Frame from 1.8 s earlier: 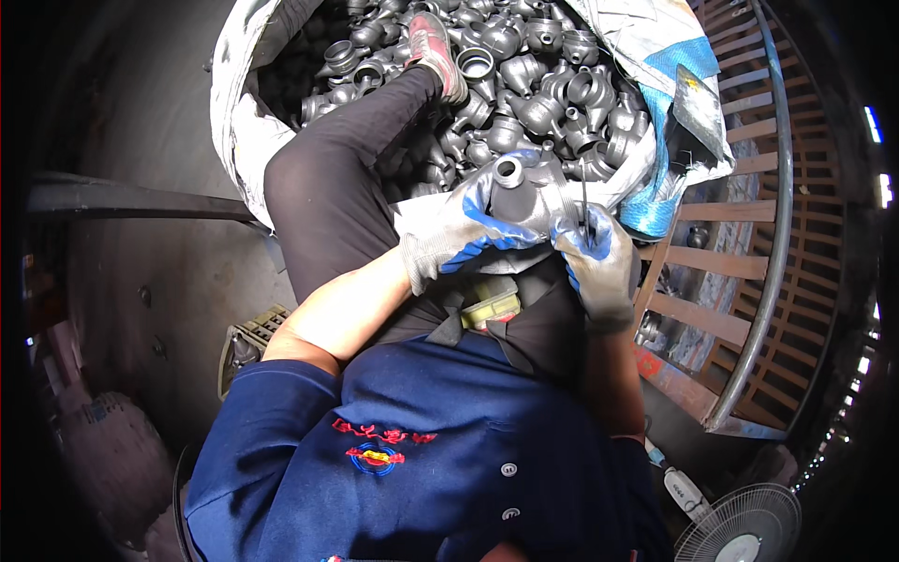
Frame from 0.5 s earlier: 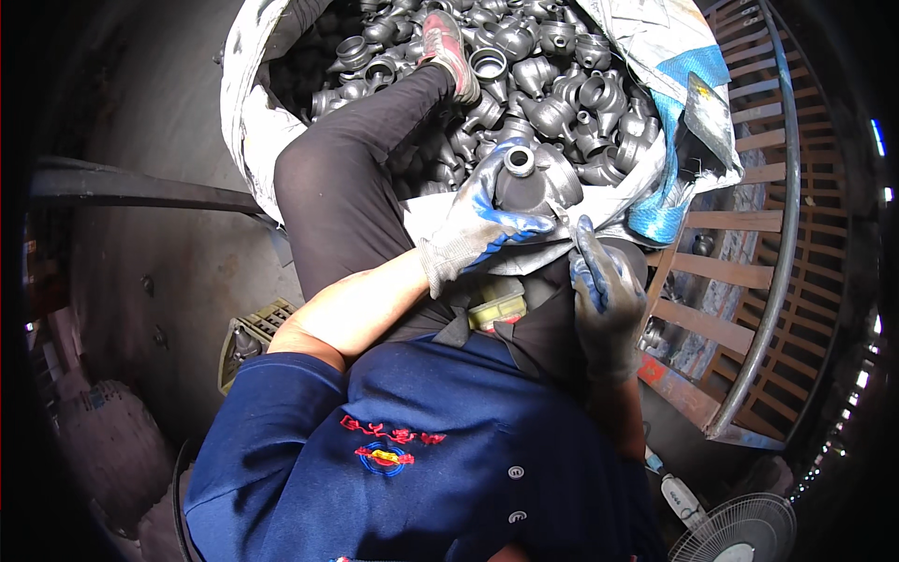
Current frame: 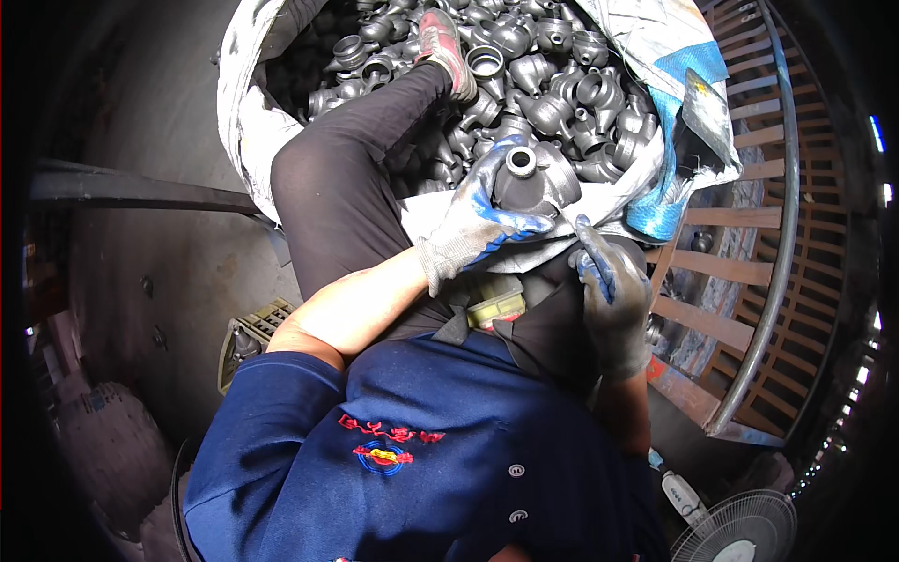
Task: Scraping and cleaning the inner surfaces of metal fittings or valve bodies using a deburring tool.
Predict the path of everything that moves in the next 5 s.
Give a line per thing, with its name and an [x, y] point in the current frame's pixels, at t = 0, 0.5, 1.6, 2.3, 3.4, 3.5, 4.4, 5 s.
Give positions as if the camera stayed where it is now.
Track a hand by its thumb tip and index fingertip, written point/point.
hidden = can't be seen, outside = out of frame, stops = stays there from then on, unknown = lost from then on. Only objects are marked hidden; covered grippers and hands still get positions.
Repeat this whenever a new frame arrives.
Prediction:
thin metal deburring tool: [567, 222] [635, 233] [603, 235] [644, 209] [672, 221] [674, 223] [647, 230] [643, 231]
grey cast metal valve body: [537, 181] [544, 194] [544, 222] [544, 243] [576, 243] [571, 239] [560, 224] [550, 201]
left hand: [546, 225]/[524, 161] [543, 234]/[544, 166] [549, 226]/[550, 193] [548, 235]/[564, 217] [548, 247]/[554, 233] [544, 225]/[541, 196] [520, 174]/[530, 180] [505, 156]/[525, 182]
right hand: [595, 268]/[588, 233] [594, 247]/[602, 213] [569, 245]/[573, 228] [608, 218]/[606, 223] [627, 226]/[631, 210] [633, 225]/[644, 206] [620, 228]/[613, 220] [607, 235]/[607, 216]

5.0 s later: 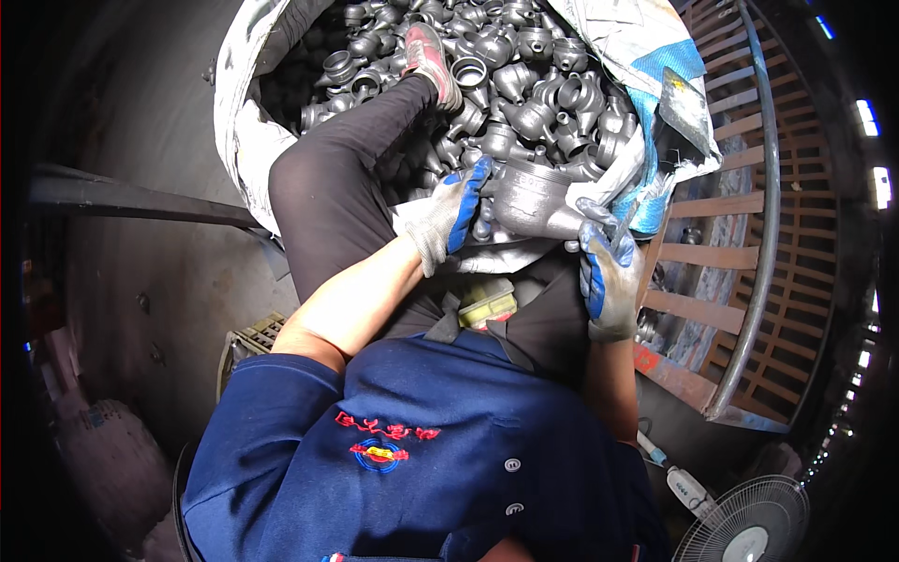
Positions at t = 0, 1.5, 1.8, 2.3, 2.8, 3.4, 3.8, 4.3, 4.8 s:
thin metal deburring tool: [625, 222] [788, 313] [798, 315] [823, 321] [625, 179] [565, 199] [522, 228] [574, 247] [601, 230]
grey cast metal valve body: [534, 200] [758, 317] hidden hidden hidden hidden hidden hidden hidden
grey cast metal valve body: hidden hidden hidden [537, 119] [536, 194] [522, 181] [497, 179] [508, 181] [530, 187]
left hand: [489, 159]/[510, 183] [566, 136]/[568, 145] [589, 161]/[587, 160] [565, 140]/[563, 135] [514, 188]/[521, 172] [489, 155]/[519, 159] [493, 158]/[513, 150] [494, 158]/[500, 124] [495, 151]/[508, 135]
right hand: [591, 228]/[590, 210] [770, 322]/[768, 321] [734, 331]/[735, 335] [798, 308]/[798, 294] [595, 185]/[593, 171] [552, 217]/[571, 196] [495, 241]/[519, 205] [532, 260]/[543, 226] [583, 236]/[572, 222]

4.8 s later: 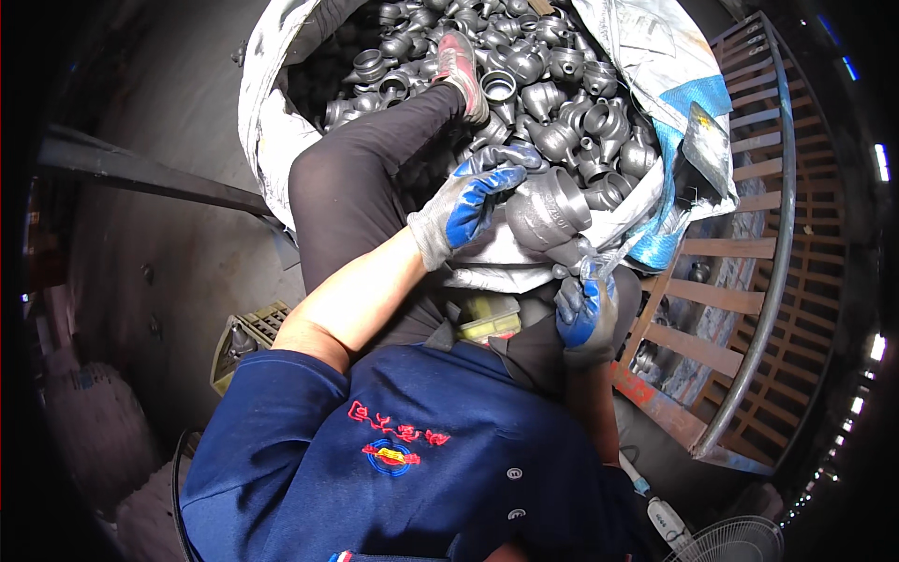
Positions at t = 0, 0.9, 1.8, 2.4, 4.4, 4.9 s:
thin metal deburring tool: [612, 261] [616, 261] [678, 270] hidden [658, 236] [584, 209]
grey cast metal valve body: [548, 212] [545, 211] [575, 257] [761, 362] hidden hidden
grey cast metal valve body: hidden hidden hidden hidden [525, 219] [540, 196]
left hand: [519, 174]/[533, 159] [515, 172]/[532, 160] [550, 209]/[561, 241] [588, 195]/[582, 186] [538, 209]/[565, 191] [532, 152]/[528, 126]
right hand: [594, 266]/[585, 250] [595, 263]/[579, 263] [630, 283]/[644, 256] [769, 371]/[774, 362] [623, 225]/[611, 215] [555, 223]/[552, 224]

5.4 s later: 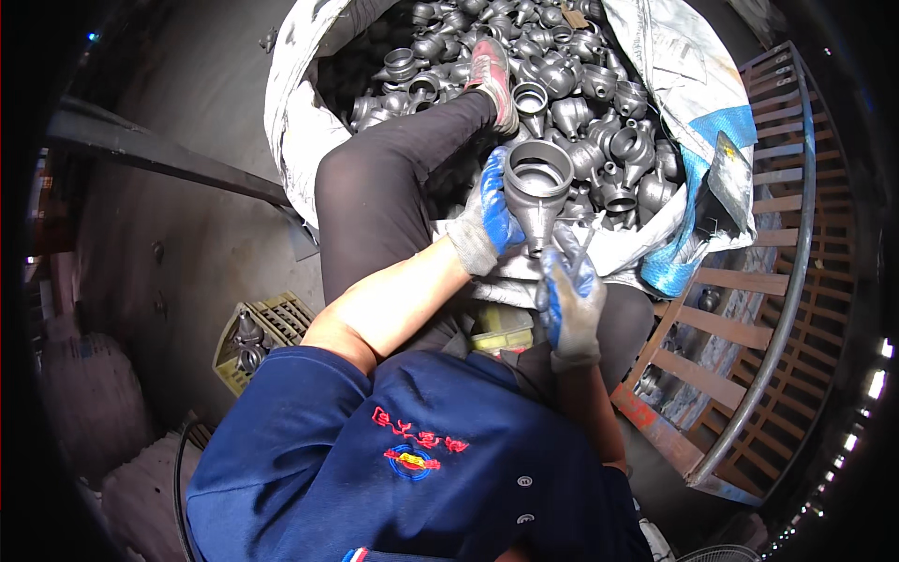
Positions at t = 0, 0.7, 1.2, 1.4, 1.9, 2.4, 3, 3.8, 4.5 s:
thin metal deburring tool: [584, 246] [632, 262] [633, 257] [642, 255] [638, 233] [585, 243] [588, 244] [589, 245] [588, 253]
grey cast metal valve body: [537, 188] [562, 201] [569, 209] [579, 224] [577, 227] [579, 203] [578, 204] stops
left hand: [511, 148]/[542, 147] [533, 163]/[559, 161] [540, 175]/[566, 178] [546, 204]/[559, 184] [566, 234]/[580, 223] [569, 236]/[578, 221] [566, 244]/[577, 225] [574, 246]/[590, 226] [569, 238]/[581, 219]
right hand: [557, 257]/[560, 233] [588, 259]/[608, 230] [590, 252]/[612, 226] [606, 257]/[619, 228] [627, 264]/[644, 222] [595, 297]/[599, 265] [603, 297]/[600, 269] [609, 297]/[603, 265] [599, 309]/[599, 271]

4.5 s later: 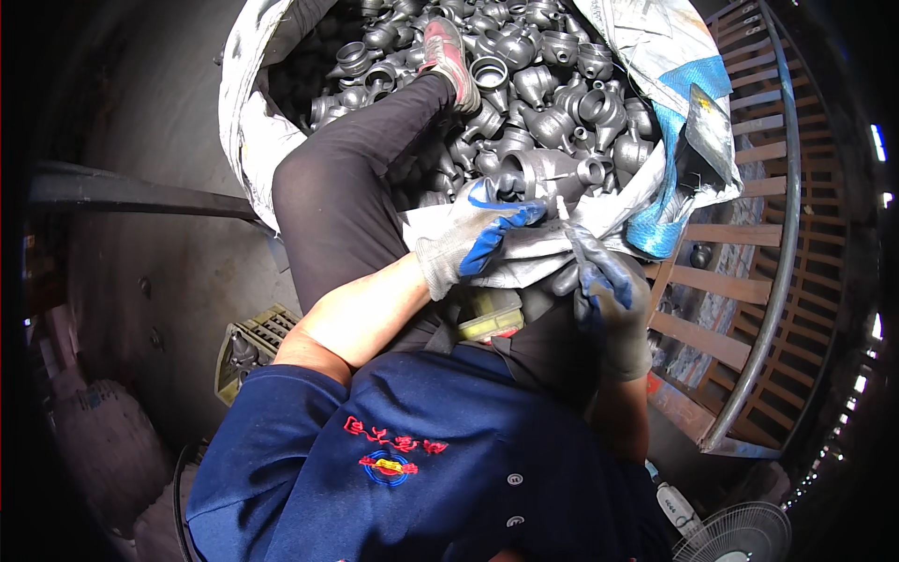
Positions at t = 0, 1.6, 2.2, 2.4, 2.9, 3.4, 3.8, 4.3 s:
thin metal deburring tool: [567, 225] [627, 252] [593, 189] [599, 198] [617, 235] [598, 242] [581, 227] [575, 228]
grey cast metal valve body: [545, 180] [544, 210] [546, 212] [545, 214] [531, 206] stops
left hand: [544, 212]/[554, 190] [506, 162]/[557, 176] [512, 169]/[526, 151] [517, 168]/[544, 167] [522, 158]/[565, 166] [510, 150]/[561, 160] [497, 149]/[557, 162] [497, 153]/[554, 170]
right hand: [586, 282]/[581, 243] [584, 264]/[594, 238] [563, 222]/[564, 191] [579, 223]/[572, 203] [597, 247]/[585, 228] [602, 271]/[606, 231] [599, 273]/[604, 244] [598, 271]/[601, 246]

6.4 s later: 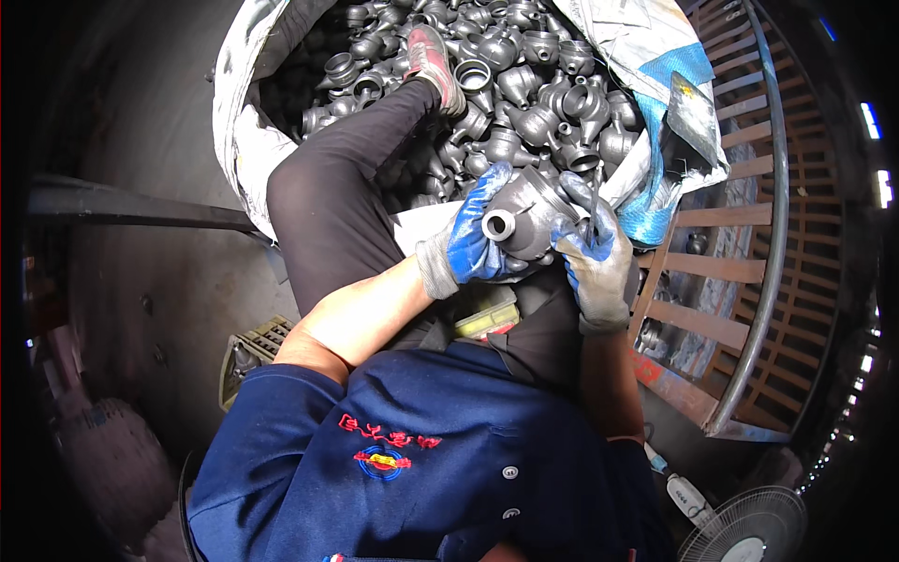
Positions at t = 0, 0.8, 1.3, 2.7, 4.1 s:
thin metal deburring tool: [594, 200] [619, 244] [623, 238] [627, 235] [622, 229]
grey cast metal valve body: [530, 215] [525, 201] [528, 202] [539, 199] [540, 195]
left hand: [508, 166]/[555, 180] [491, 156]/[552, 177] [491, 161]/[533, 166] [500, 151]/[521, 160] [495, 158]/[512, 147]
right hand: [556, 228]/[574, 187] [587, 247]/[591, 215] [586, 239]/[586, 205] [589, 243]/[593, 209] [602, 235]/[582, 225]

